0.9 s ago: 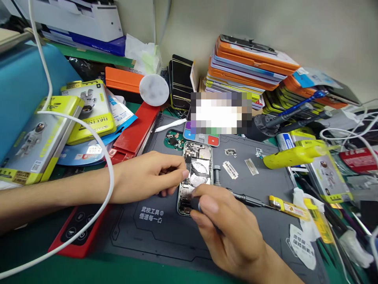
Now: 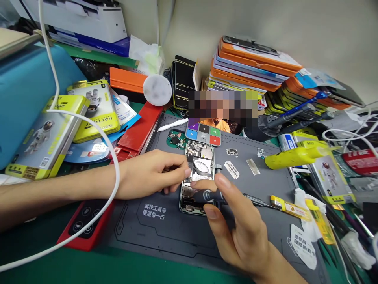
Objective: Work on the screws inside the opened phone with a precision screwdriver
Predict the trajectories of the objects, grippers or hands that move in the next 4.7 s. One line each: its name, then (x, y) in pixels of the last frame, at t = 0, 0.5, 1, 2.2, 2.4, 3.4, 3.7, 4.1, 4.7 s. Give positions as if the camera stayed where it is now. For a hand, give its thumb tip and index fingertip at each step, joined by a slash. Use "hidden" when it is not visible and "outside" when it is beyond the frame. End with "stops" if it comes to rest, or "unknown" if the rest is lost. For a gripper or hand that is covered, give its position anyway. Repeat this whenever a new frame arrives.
gray precision screwdriver with swivel cap: (203, 196) (261, 176) (247, 176) (254, 151) (255, 147) (236, 176) (239, 175) (232, 174) (229, 173)
left hand: (194, 175)/(175, 187) (197, 172)/(184, 178) (192, 184)/(195, 190) (199, 175)/(193, 186) (197, 178)/(191, 189) (197, 191)/(198, 191) (197, 187)/(199, 189) (194, 190)/(197, 189) (197, 191)/(197, 190)
right hand: (206, 203)/(225, 172) (245, 180)/(294, 154) (242, 179)/(282, 144) unknown

